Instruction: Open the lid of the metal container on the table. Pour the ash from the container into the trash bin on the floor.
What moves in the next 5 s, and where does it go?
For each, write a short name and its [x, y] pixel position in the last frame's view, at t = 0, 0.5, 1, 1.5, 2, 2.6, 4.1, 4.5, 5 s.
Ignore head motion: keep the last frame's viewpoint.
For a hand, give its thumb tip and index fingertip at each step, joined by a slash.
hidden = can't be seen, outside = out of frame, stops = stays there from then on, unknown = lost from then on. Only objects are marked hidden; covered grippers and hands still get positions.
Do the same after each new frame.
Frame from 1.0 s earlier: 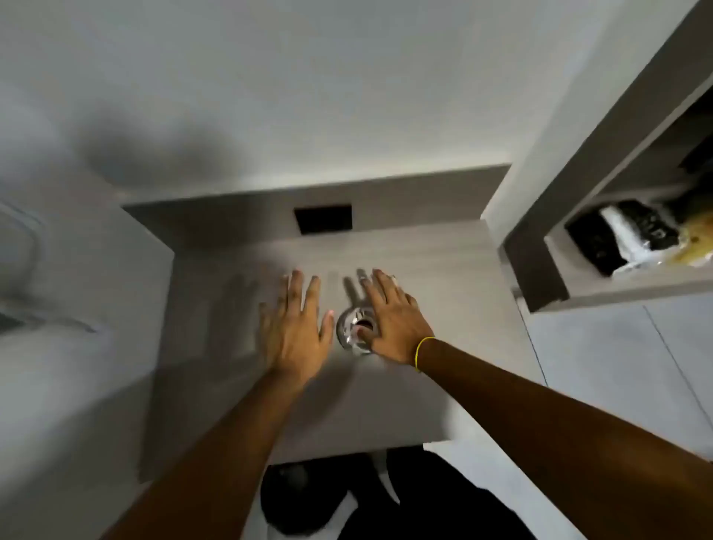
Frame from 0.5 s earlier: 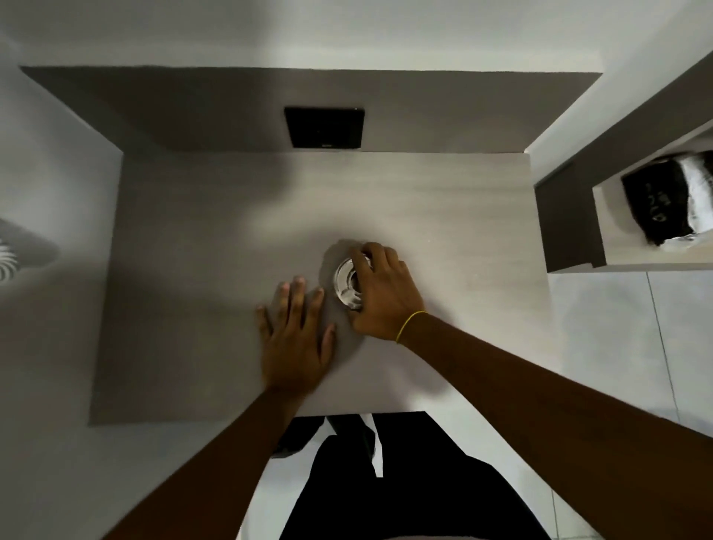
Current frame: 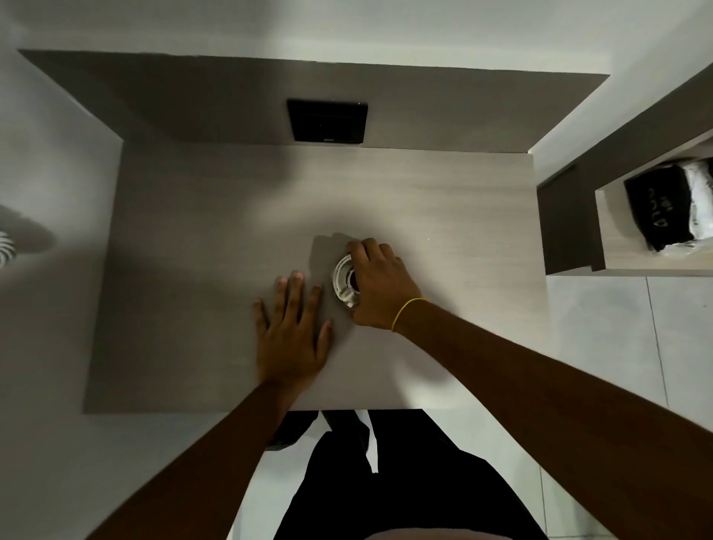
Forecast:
metal ashtray lid with center hole: [355, 279] [369, 283] [437, 278] [437, 279] [446, 277] stops
round metal ashtray bowl: hidden [358, 283] [358, 283] [358, 283] [360, 285] [343, 296] [248, 421] [258, 415] [252, 419]
left hand: [325, 320]/[310, 282] [326, 320]/[311, 285] [324, 320]/[310, 284] [323, 321]/[309, 285] [322, 322]/[310, 286] [309, 345]/[295, 315] [281, 492]/[254, 476] [284, 486]/[259, 470] [285, 485]/[259, 470]
right hand: [357, 312]/[354, 255] [370, 317]/[374, 247] [424, 311]/[447, 247] [422, 306]/[448, 254] [369, 265]/[366, 244] [362, 287]/[350, 278] [266, 413]/[236, 421] [276, 405]/[256, 407] [270, 404]/[236, 410]

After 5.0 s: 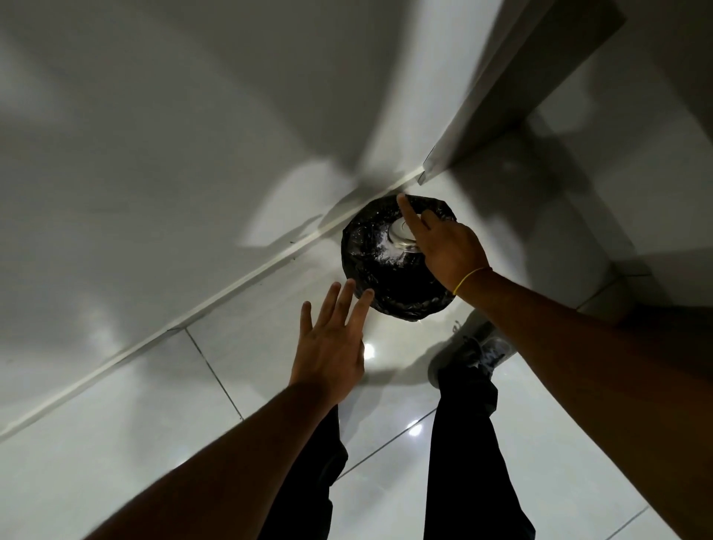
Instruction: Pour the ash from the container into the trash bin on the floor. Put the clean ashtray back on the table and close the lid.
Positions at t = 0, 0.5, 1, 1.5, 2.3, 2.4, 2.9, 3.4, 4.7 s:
round metal ashtray bowl: [405, 233] [409, 237] [410, 238] [478, 243] outside outside outside outside outside
left hand: [357, 338]/[362, 286] [359, 332]/[367, 280] [358, 321]/[372, 268] [392, 307]/[418, 202] outside outside outside outside outside
right hand: [441, 243]/[409, 200] [437, 242]/[423, 223] [435, 245]/[424, 212] [517, 279]/[518, 271] unknown

